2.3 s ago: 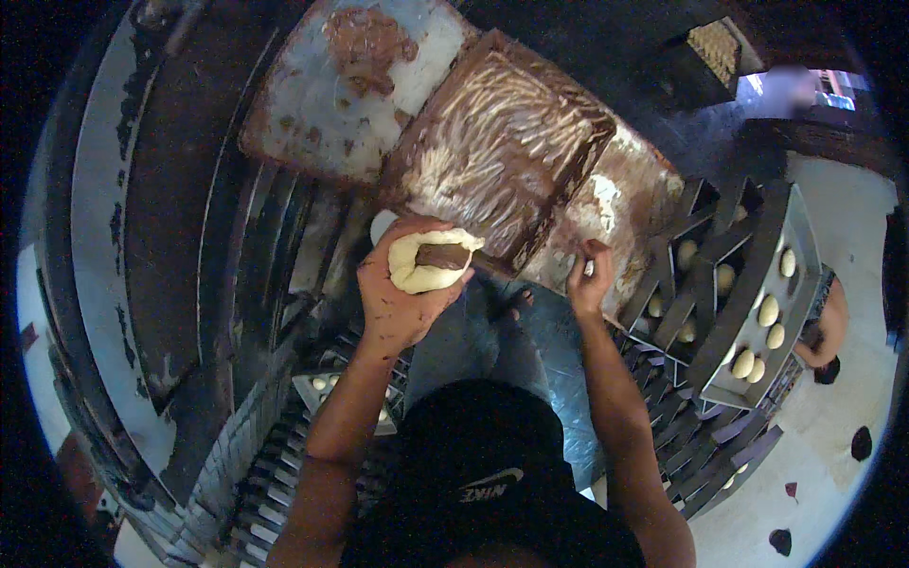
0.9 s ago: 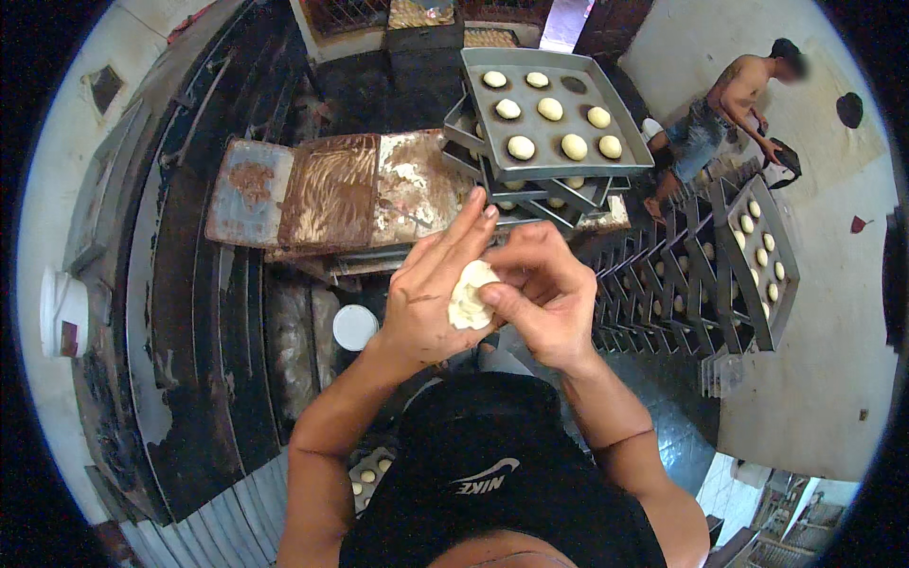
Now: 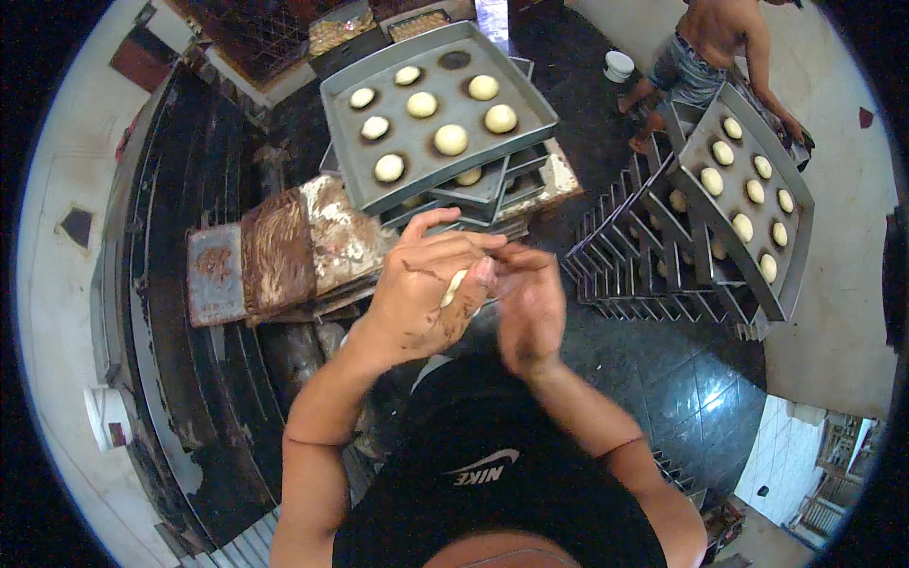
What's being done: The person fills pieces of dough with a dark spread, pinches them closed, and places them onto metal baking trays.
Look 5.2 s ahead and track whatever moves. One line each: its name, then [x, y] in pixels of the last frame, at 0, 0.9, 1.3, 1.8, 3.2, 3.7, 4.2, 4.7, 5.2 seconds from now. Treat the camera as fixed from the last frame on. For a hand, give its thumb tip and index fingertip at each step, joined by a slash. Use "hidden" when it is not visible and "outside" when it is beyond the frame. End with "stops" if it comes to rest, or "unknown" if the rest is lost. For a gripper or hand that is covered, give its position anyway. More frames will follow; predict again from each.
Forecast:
pale dough ball: [453, 288] [618, 193] [543, 156] hidden [444, 60] stops
pale dough ball: [483, 88] [483, 88] [483, 88] [483, 88] [481, 175] [344, 284] [261, 360] [259, 345] [266, 349]
chocolate-coated metal spoon: [315, 256] [315, 256] [315, 256] [315, 256] [315, 256] [315, 256] [338, 260] [338, 261] [321, 245]
left hand: [494, 288]/[492, 281] [640, 220]/[640, 181] [536, 124]/[512, 87] [357, 123]/[350, 114] [434, 133]/[434, 138] [336, 270]/[316, 260] [261, 340]/[248, 341] [253, 324]/[239, 323] [257, 329]/[244, 327]
right hand: [520, 298]/[519, 252] [652, 168]/[637, 151] [563, 111]/[540, 110] [443, 65]/[441, 55] [448, 143]/[451, 154] [339, 247]/[344, 238] [369, 269]/[365, 253] [364, 265]/[369, 256] [347, 260]/[351, 254]

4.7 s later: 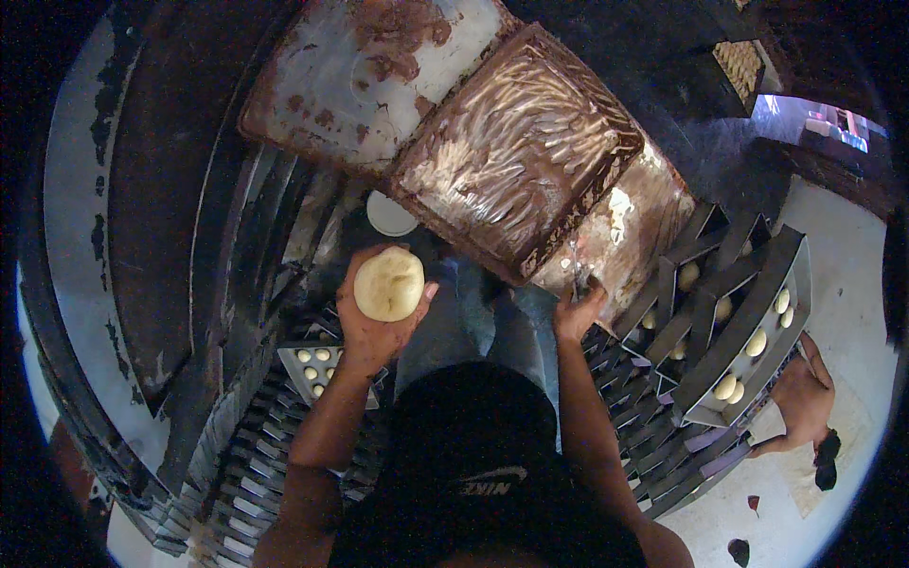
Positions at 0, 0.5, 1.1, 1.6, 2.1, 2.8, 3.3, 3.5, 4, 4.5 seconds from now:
pale dough ball: [388, 284] [397, 304] [404, 316] [395, 301] [450, 259] [413, 292] [404, 261] [443, 254] [462, 263] [620, 377]
chocolate-coated metal spoon: [575, 270] [597, 256] [470, 137] [449, 206] [506, 262] [484, 222] [468, 195] [504, 271] [553, 250] [603, 234]
left hand: [433, 291]/[395, 248] [440, 313]/[403, 271] [433, 317]/[404, 281] [427, 301]/[397, 266] [491, 291]/[465, 233] [452, 304]/[423, 265] [447, 273]/[415, 232] [494, 286]/[460, 213] [498, 284]/[495, 236] [634, 392]/[658, 371]
right hand: [574, 280]/[586, 277] [581, 279]/[588, 275] [510, 175]/[501, 153] [468, 214]/[465, 204] [552, 277]/[549, 266] [499, 174]/[497, 150] [493, 216]/[494, 207] [546, 264]/[551, 259] [584, 262]/[585, 251] [654, 383]/[659, 365]

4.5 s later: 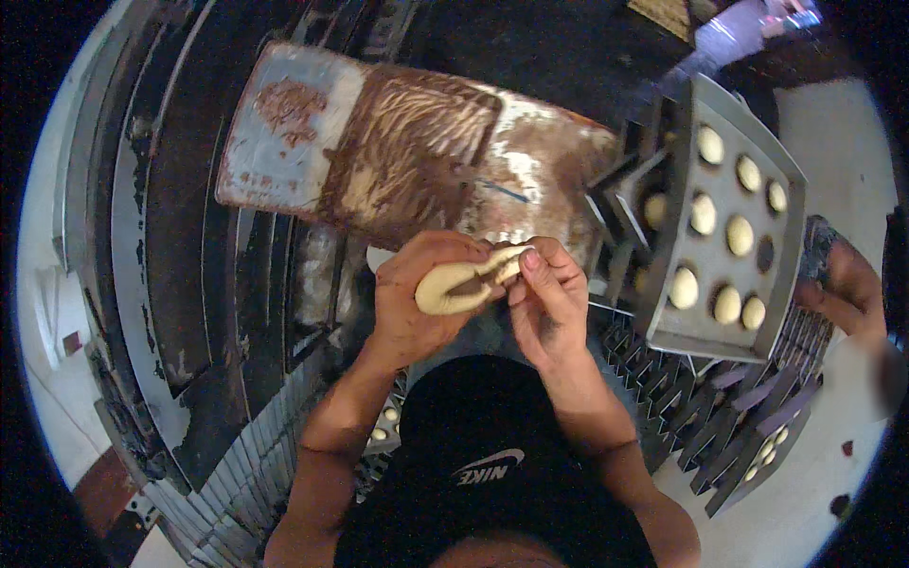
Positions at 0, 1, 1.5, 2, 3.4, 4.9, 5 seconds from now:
pale dough ball: [463, 283] [569, 480] [569, 515] [679, 512] [770, 263] stops
pale dough ball: [739, 234] [739, 234] [739, 234] [739, 234] [739, 234] [410, 313] [372, 305]
left hand: [494, 298]/[480, 256] [596, 530]/[607, 522] outside [670, 543]/[680, 544] [695, 249]/[696, 218] [424, 314]/[394, 283] [387, 299]/[360, 272]
right hand: [509, 282]/[506, 259] [589, 540]/[610, 531] [606, 562]/[609, 533] [699, 539]/[707, 530] [789, 237]/[811, 214] [513, 207]/[531, 184] [516, 198]/[522, 185]

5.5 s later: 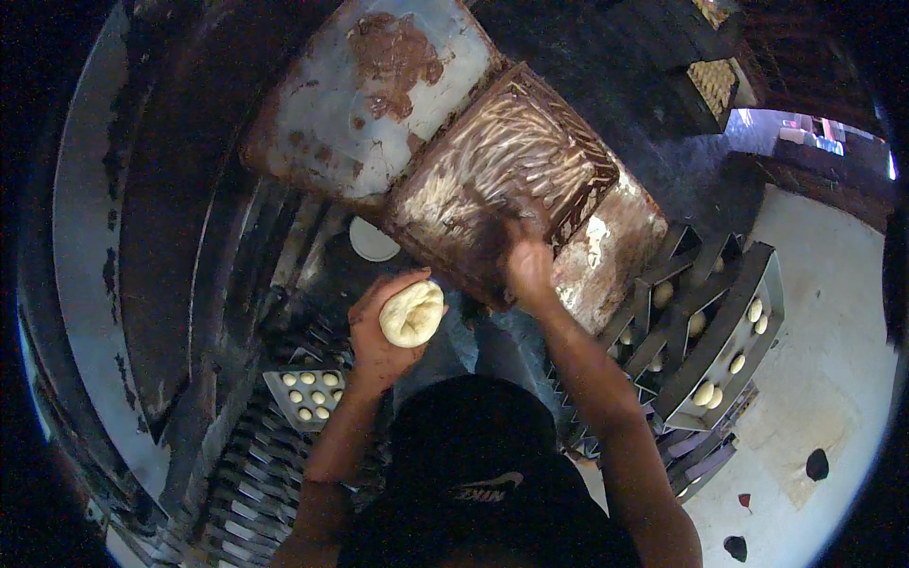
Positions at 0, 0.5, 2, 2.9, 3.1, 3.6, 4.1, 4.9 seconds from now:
pale dough ball: [411, 314] [373, 323] [387, 341] [390, 342] [394, 341] [392, 343] [385, 340] [396, 285]
chocolate-coated metal spoon: [572, 198] [562, 142] [532, 156] [546, 168] [537, 171] [515, 177] [493, 183] [554, 249]
left hand: [441, 312]/[421, 271] [415, 319]/[386, 280] [424, 339]/[403, 303] [429, 344]/[408, 308] [432, 344]/[413, 307] [431, 347]/[411, 311] [423, 341]/[397, 306] [442, 313]/[420, 258]
right hand: [525, 229]/[526, 206] [543, 186]/[557, 156] [527, 196]/[525, 171] [555, 202]/[550, 182] [536, 222]/[530, 199] [528, 220]/[523, 202] [512, 210]/[508, 196] [564, 273]/[563, 260]

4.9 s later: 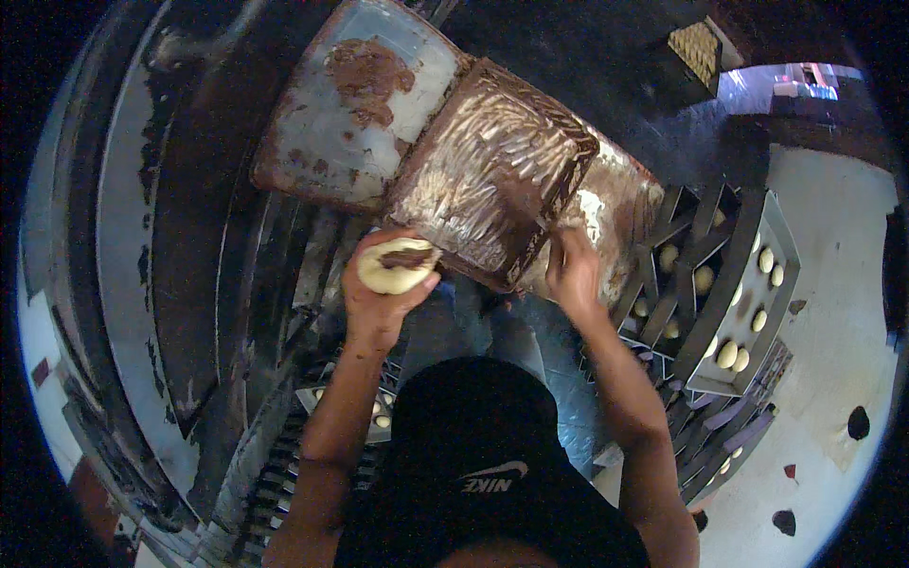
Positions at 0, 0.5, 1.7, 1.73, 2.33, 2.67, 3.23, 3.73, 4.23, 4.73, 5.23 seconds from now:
pale dough ball: [396, 266] [356, 281] [429, 257] [426, 260] [383, 297] [385, 281] [433, 285] [560, 353] [675, 416] [624, 483] [564, 525]
chocolate-coated metal spoon: [543, 220] [538, 163] [554, 234] [551, 234] [527, 210] [466, 258] [518, 261] [568, 231] stops
left hand: [435, 281]/[410, 233] [396, 293]/[372, 248] [483, 280]/[456, 224] [478, 281]/[451, 226] [426, 305]/[402, 269] [432, 304]/[394, 248] [461, 304]/[460, 261] [612, 372]/[621, 345] [683, 414]/[720, 401] [633, 486]/[671, 475] [583, 532]/[613, 532]
right hand: [558, 244]/[556, 231] [533, 202]/[536, 181] [562, 263]/[563, 251] [557, 261]/[558, 249] [495, 245]/[505, 220] [490, 278]/[483, 255] [555, 277]/[550, 271] [612, 346]/[610, 327] [697, 428]/[708, 413] [631, 507]/[647, 507] [563, 545]/[574, 550]

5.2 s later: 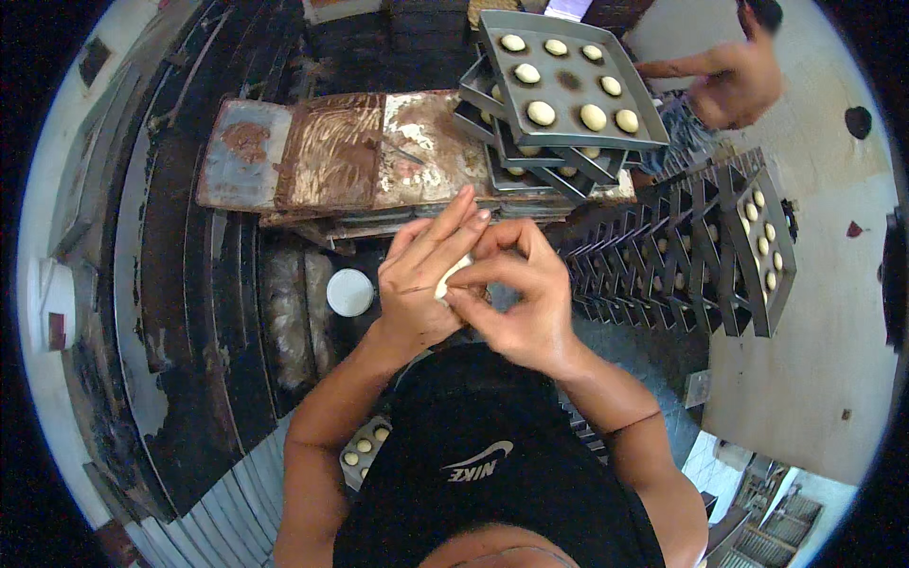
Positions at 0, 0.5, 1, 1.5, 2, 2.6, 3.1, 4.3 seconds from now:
pale dough ball: [452, 277] [588, 263] [734, 256] [728, 232] [638, 140] [565, 78] stops
pale dough ball: [592, 116] [592, 116] [592, 116] [592, 116] [592, 116] [592, 116] [586, 110] [314, 243]
left hand: [486, 271]/[481, 211] [635, 259]/[619, 260] [759, 281]/[760, 236] [736, 249]/[743, 225] [633, 122]/[613, 93] [549, 98]/[544, 84] [586, 86]/[577, 81] [333, 234]/[313, 224]
right hand: [458, 293]/[463, 275] [642, 266]/[635, 247] [754, 256]/[740, 228] [746, 227]/[738, 212] [644, 117]/[632, 115] [545, 58]/[555, 34] [590, 111]/[600, 110] [413, 158]/[407, 154]

